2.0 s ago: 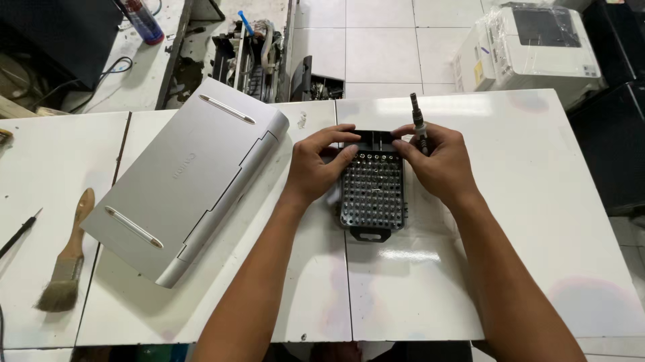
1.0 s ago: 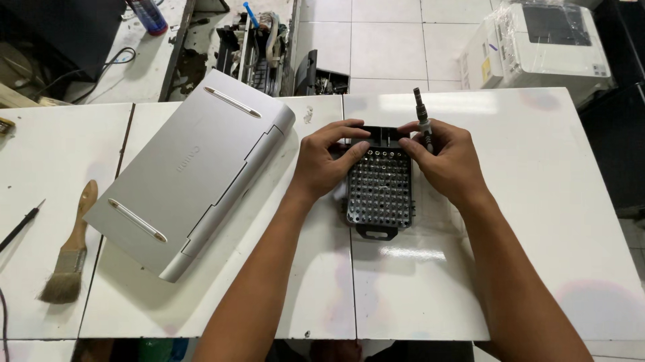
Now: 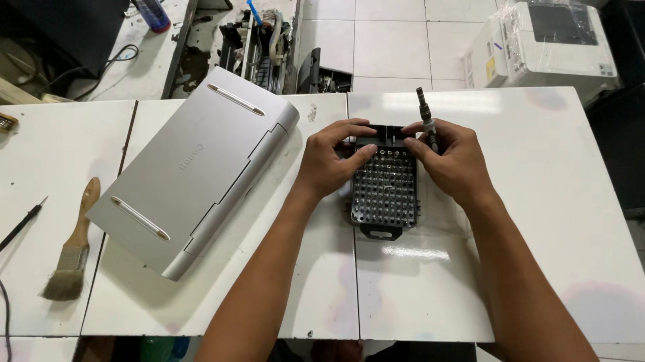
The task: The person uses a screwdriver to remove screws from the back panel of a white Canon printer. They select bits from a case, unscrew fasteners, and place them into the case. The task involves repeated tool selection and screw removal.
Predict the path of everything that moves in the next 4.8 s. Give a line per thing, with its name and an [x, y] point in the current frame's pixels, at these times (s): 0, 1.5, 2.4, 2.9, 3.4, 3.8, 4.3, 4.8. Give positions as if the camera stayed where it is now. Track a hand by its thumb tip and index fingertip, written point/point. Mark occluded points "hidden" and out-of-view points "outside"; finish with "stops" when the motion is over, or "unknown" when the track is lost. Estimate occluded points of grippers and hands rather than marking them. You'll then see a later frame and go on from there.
black and grey screwdriver: [428, 124] [428, 122] [440, 123] [447, 133] [444, 137] [441, 138] [438, 140] [406, 191]
black bit case with clear lid: [385, 181] [384, 181] [384, 178] [381, 177] [376, 168] stops
left hand: [374, 144]/[375, 129] [383, 158]/[375, 114] [383, 158]/[371, 113] [379, 155]/[365, 107] [372, 144]/[354, 104] [372, 145]/[353, 105] [375, 141]/[359, 110] [371, 143]/[363, 117]
right hand: [409, 142]/[407, 131] [407, 137]/[407, 129] [412, 133]/[410, 129] [409, 134]/[408, 131] [406, 136]/[406, 136] [403, 138]/[404, 138] [401, 140]/[401, 140] [381, 207]/[378, 201]

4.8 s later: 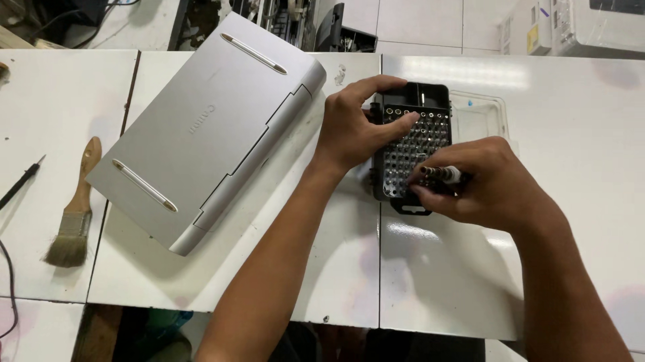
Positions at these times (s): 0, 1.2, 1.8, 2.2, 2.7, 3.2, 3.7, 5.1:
black and grey screwdriver: [448, 175] [486, 132] [497, 130] [463, 114] [456, 118] [453, 117] [483, 108] [387, 124]
black bit case with clear lid: [415, 147] [424, 157] [424, 157] [424, 157] [424, 157] [424, 157] [424, 157] [449, 166]
small metal screwdriver bit: hidden [447, 125] [444, 126] [431, 94] [423, 93] [423, 91] [479, 53] [379, 68]
left hand: [412, 116]/[404, 84] [424, 126]/[426, 103] [445, 132]/[447, 121] [432, 105]/[428, 90] [423, 97]/[420, 77] [427, 102]/[423, 80] [317, 117]/[301, 51] [267, 181]/[277, 86]
right hand: [417, 191]/[414, 184] [455, 123]/[460, 125] [449, 124]/[453, 122] [472, 121]/[451, 115] [465, 115]/[445, 119] [460, 116]/[439, 111] [470, 121]/[449, 114] [378, 136]/[366, 137]

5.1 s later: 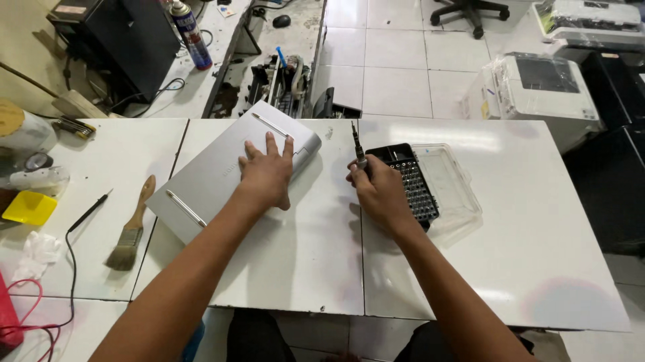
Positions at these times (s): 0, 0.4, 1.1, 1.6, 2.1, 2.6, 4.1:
black and grey screwdriver: [361, 161] [347, 177] [332, 177] [333, 171] [327, 173] [326, 173] [331, 169]
small metal screwdriver bit: [353, 126] [325, 152] [309, 159] [309, 158] [309, 160] [306, 160] [307, 154]
left hand: [278, 205]/[287, 140] [290, 166]/[291, 142] [291, 171]/[302, 136] [291, 171]/[301, 136] [286, 167]/[300, 137] [288, 169]/[301, 138] [294, 168]/[310, 121]
right hand: [355, 168]/[347, 170] [343, 184]/[341, 174] [331, 180]/[327, 169] [330, 171]/[326, 162] [328, 169]/[322, 180] [325, 173]/[327, 172] [333, 175]/[329, 162]

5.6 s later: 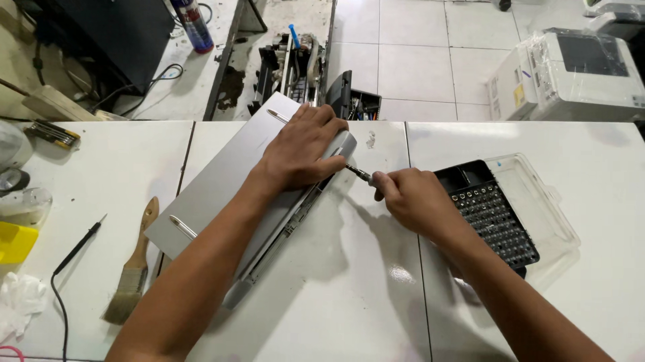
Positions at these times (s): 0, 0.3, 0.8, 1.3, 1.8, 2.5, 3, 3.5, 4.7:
black and grey screwdriver: [375, 181] [375, 179] [373, 180] [372, 175] [373, 175] [371, 174] [371, 177] [368, 175] [480, 148]
small metal screwdriver bit: [348, 167] [347, 166] [344, 164] [344, 163] [346, 162] [343, 162] [345, 163] [343, 162] [454, 104]
right hand: [380, 171]/[378, 198] [375, 173]/[380, 182] [369, 182]/[379, 174] [370, 173]/[376, 169] [378, 182]/[380, 171] [382, 179]/[377, 165] [374, 175]/[371, 183] [369, 172]/[363, 187] [484, 154]/[468, 152]

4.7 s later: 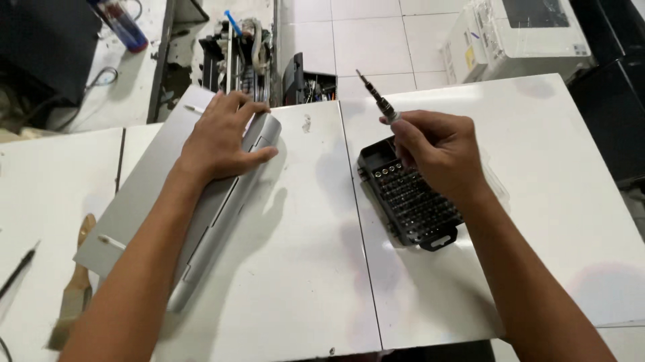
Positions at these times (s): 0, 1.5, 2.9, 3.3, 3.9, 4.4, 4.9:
black and grey screwdriver: [392, 117] [385, 132] [409, 109] [417, 104] [460, 99] [444, 102] [424, 110]
black bit case with clear lid: [412, 192] [412, 192] [412, 192] [412, 192] [400, 195] [383, 193] [380, 192]
small metal screwdriver bit: [360, 74] [309, 101] hidden hidden hidden hidden hidden
left hand: [271, 154]/[265, 111] [298, 97]/[290, 80] [385, 201]/[417, 181] [397, 201]/[422, 189] [384, 144]/[379, 131] [369, 137]/[376, 129] [354, 126]/[344, 115]
right hand: [396, 122]/[383, 122] [383, 136]/[381, 142] [409, 112]/[396, 122] [417, 105]/[400, 119] [446, 97]/[431, 119] [433, 100]/[425, 123] [407, 112]/[409, 131]

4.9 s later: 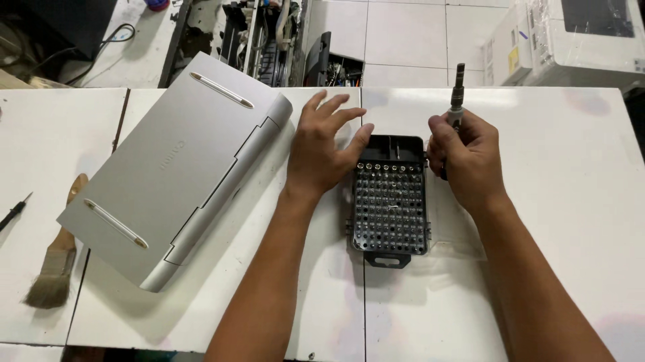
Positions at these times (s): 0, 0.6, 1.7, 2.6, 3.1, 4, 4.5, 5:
left hand: [371, 122]/[363, 109] [374, 128]/[362, 91] [374, 127]/[363, 114] [374, 126]/[364, 117] [374, 125]/[363, 116] [375, 125]/[363, 116] [375, 126]/[363, 116] [372, 128]/[368, 119]
right hand: [434, 115]/[432, 137] [424, 123]/[427, 140] [417, 138]/[430, 138] stops

